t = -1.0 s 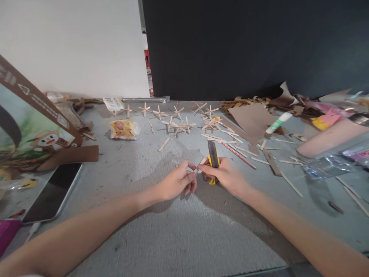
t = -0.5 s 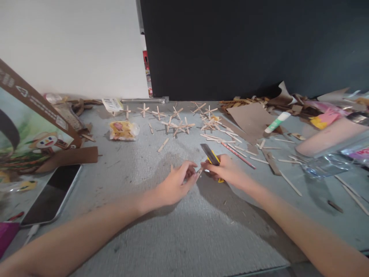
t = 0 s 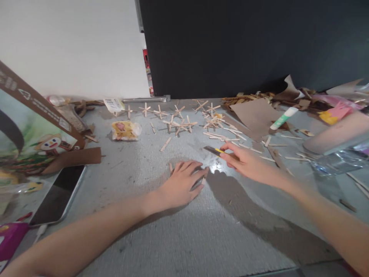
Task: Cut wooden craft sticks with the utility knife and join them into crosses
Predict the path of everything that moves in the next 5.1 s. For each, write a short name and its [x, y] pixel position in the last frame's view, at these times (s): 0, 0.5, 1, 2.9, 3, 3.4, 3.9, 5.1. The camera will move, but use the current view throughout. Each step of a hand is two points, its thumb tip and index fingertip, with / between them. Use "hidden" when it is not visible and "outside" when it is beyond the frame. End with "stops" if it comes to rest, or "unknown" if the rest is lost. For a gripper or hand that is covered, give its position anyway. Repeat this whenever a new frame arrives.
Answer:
yellow and black utility knife: [219, 153] [219, 171] [217, 173] hidden [218, 173] [217, 173] [218, 172] [213, 174]
right hand: [220, 154]/[220, 157] [219, 173]/[215, 176] [216, 174]/[213, 178] unknown

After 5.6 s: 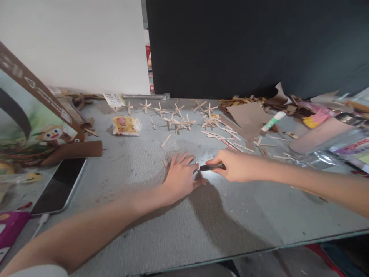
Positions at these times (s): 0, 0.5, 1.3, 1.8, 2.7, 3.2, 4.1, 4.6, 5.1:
yellow and black utility knife: [212, 167] [211, 166] [210, 165] [221, 168] [218, 159] [223, 155] stops
left hand: [207, 181]/[201, 170] [204, 184]/[199, 170] [203, 179]/[199, 168] [204, 181]/[199, 171] [204, 181]/[200, 163] [203, 182]/[200, 164] [203, 182]/[200, 166] [202, 182]/[198, 168] [200, 181]/[194, 157]

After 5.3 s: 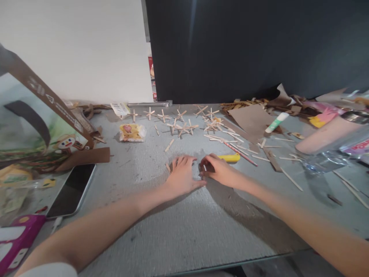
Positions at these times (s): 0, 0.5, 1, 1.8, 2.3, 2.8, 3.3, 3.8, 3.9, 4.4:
notched wooden craft stick: [205, 168] [196, 167] [201, 158] [199, 160] [199, 160] [199, 161] [197, 163] [197, 162] [199, 161] [195, 165]
wooden craft stick: [168, 168] [168, 168] [184, 171] [200, 170] [200, 171] [201, 171] [201, 173] [200, 171] [199, 170] [177, 166]
left hand: [203, 182]/[198, 162] [183, 160]/[181, 161] [190, 173]/[190, 180] [201, 175]/[200, 181] [202, 174]/[200, 181] [203, 175]/[202, 181] [201, 177]/[200, 182] [200, 175]/[198, 181] [197, 175]/[196, 181] [190, 168]/[193, 172]
right hand: [202, 172]/[201, 168] [201, 169]/[203, 168] [205, 161]/[203, 162] [207, 166]/[202, 164] [207, 168]/[202, 166] [206, 169]/[202, 168] [209, 166]/[202, 168] [206, 167]/[201, 167] [208, 163]/[204, 163] [206, 168]/[202, 166]

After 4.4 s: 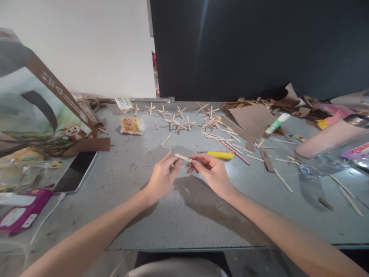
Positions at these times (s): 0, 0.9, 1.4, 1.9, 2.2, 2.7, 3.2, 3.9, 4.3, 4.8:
yellow and black utility knife: [219, 155] [219, 155] [219, 155] [219, 155] [219, 155] [219, 155] [214, 154] [191, 163] stops
notched wooden craft stick: [183, 158] [185, 167] [186, 163] [185, 163] [185, 160] [190, 165] [184, 156] [173, 151] [177, 151] [179, 152]
left hand: [178, 161]/[182, 165] [182, 166]/[180, 176] [186, 170]/[186, 175] [188, 171]/[189, 177] [186, 169]/[184, 177] [189, 168]/[184, 182] [183, 165]/[186, 170] [174, 158]/[174, 168] [174, 160]/[174, 169] [174, 163]/[176, 167]
right hand: [192, 161]/[190, 160] [188, 169]/[186, 175] [188, 165]/[188, 170] [189, 165]/[189, 169] [191, 164]/[190, 166] [188, 166]/[191, 171] [199, 159]/[198, 154] [192, 165]/[193, 172] [191, 168]/[192, 177] [191, 168]/[184, 165]

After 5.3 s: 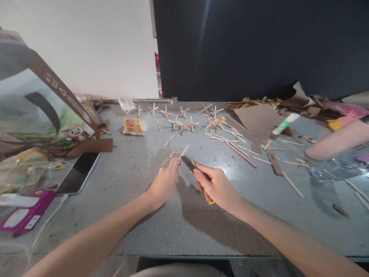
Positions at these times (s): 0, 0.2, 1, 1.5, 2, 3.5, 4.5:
yellow and black utility knife: [197, 172] [197, 179] [195, 182] [196, 181] [196, 179] [202, 168] [202, 172]
notched wooden craft stick: [183, 154] [181, 153] [180, 156] [180, 156] [180, 156] [180, 158] [192, 163]
left hand: [178, 167]/[179, 169] [178, 163]/[179, 169] [182, 157]/[172, 170] [182, 159]/[172, 170] [181, 160]/[172, 168] [183, 160]/[174, 169] [191, 167]/[185, 180]
right hand: [193, 171]/[186, 172] [191, 170]/[189, 179] [188, 172]/[190, 183] [190, 171]/[190, 181] [191, 172]/[186, 178] [198, 163]/[198, 170] [191, 170]/[191, 171]

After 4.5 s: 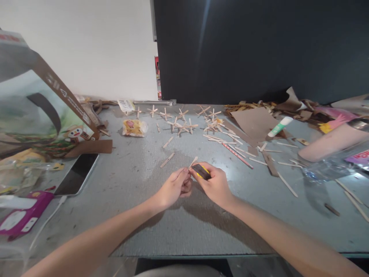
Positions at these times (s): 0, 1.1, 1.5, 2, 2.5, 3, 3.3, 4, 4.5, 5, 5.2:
yellow and black utility knife: [202, 172] [202, 176] [207, 162] [203, 162] [208, 162] [207, 166] [201, 169] [194, 168] [194, 169] [195, 176] [195, 181]
notched wooden craft stick: [192, 164] [182, 159] [181, 158] [181, 156] [193, 164] [185, 164] [179, 166] [175, 155] stops
left hand: [192, 167]/[185, 180] [185, 162]/[177, 176] [182, 160]/[177, 175] [181, 160]/[174, 176] [190, 167]/[182, 182] [192, 169]/[184, 176] [192, 169]/[192, 173] [181, 163]/[181, 172] [180, 166]/[178, 177] stops
right hand: [191, 171]/[191, 172] [189, 173]/[190, 176] [196, 162]/[196, 164] [202, 162]/[200, 162] [199, 163]/[198, 160] [196, 165]/[200, 171] [191, 170]/[195, 175] [197, 173]/[188, 163] [196, 173]/[188, 164] [192, 173]/[185, 167] [191, 174]/[182, 168]

